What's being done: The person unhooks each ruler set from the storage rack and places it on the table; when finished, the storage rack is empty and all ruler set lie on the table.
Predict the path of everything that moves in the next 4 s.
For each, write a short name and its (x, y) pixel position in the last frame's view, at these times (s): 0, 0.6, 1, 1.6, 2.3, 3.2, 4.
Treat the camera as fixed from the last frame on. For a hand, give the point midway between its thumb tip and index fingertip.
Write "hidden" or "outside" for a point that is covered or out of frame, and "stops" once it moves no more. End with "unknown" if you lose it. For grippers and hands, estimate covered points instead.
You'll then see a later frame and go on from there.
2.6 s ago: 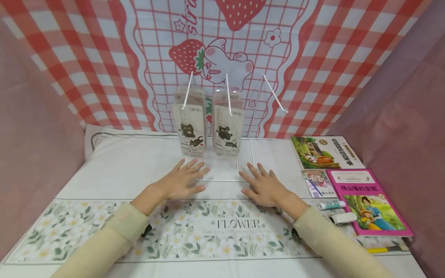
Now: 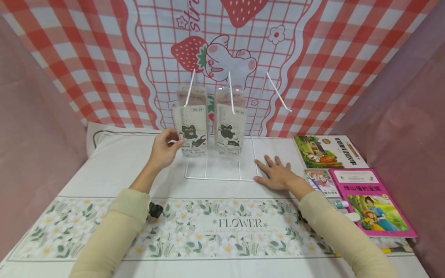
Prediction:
white ruler set with black cats: (192, 131) (193, 136) (175, 156) (134, 157) (121, 154) (115, 151) (114, 147)
left hand: (182, 138) (183, 143) (164, 159) (126, 154) (111, 156) (98, 148) (159, 116)

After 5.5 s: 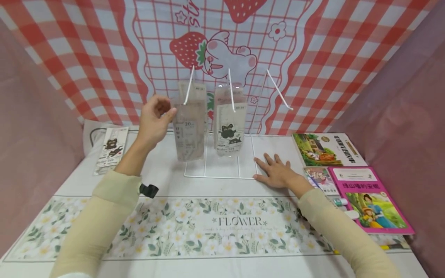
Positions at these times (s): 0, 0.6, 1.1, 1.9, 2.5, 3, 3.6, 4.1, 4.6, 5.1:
pink ruler set: (188, 131) (187, 141) (149, 158) (149, 158) (143, 153) (140, 151) (146, 150) stops
white ruler set with black cats: (195, 91) (195, 91) (195, 91) (195, 91) (195, 91) (195, 91) (195, 91) (196, 104) (195, 109) (195, 126)
left hand: (175, 107) (168, 117) (141, 126) (139, 134) (133, 134) (130, 128) (174, 103) (181, 102) (182, 107) (179, 125)

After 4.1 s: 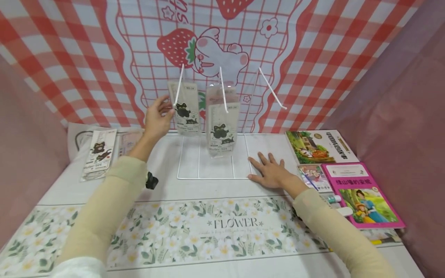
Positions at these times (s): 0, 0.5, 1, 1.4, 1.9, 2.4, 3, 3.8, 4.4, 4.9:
white ruler set with black cats: (185, 108) (183, 114) (183, 133) (183, 140) (160, 158) (159, 154) (162, 151) (165, 154) stops
left hand: (171, 102) (172, 108) (170, 126) (167, 134) (147, 147) (150, 144) (153, 138) (165, 128) (208, 115) (209, 112)

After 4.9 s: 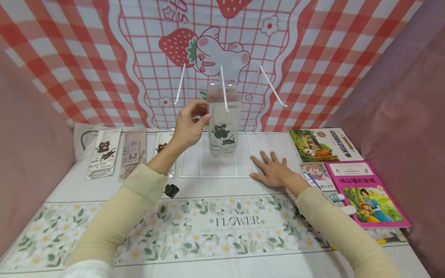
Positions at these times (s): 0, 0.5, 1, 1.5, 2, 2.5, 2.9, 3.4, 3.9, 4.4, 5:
white ruler set with black cats: (224, 129) (225, 140) (226, 149) (171, 180) (107, 215) (84, 229) (108, 210) stops
pink ruler set: (223, 95) (223, 95) (223, 95) (223, 95) (223, 95) (223, 95) (223, 95) (223, 95) (223, 95) (223, 95) (227, 130)
left hand: (210, 111) (211, 119) (208, 124) (156, 151) (101, 178) (85, 191) (78, 190) (108, 174) (185, 145) (207, 112) (209, 109)

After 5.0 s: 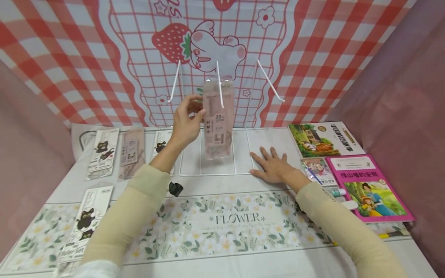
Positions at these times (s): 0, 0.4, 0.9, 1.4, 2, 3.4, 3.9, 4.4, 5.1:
pink ruler set: (218, 127) (218, 141) (214, 151) (169, 174) (125, 214) (123, 234) stops
white ruler set with black cats: (220, 86) (220, 86) (220, 86) (220, 86) (220, 86) (220, 86) (220, 86) (220, 107) (223, 125)
left hand: (205, 106) (206, 119) (203, 126) (161, 145) (124, 178) (164, 148) (197, 108) (210, 94) (210, 108)

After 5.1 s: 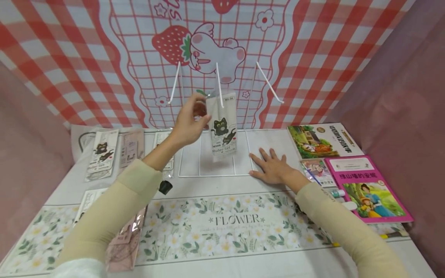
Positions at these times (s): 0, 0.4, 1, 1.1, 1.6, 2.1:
white ruler set with black cats: (222, 126) (223, 142) (204, 166) (196, 173) (173, 209) (166, 226)
left hand: (210, 109) (208, 123) (188, 141) (181, 148) (164, 178) (158, 189)

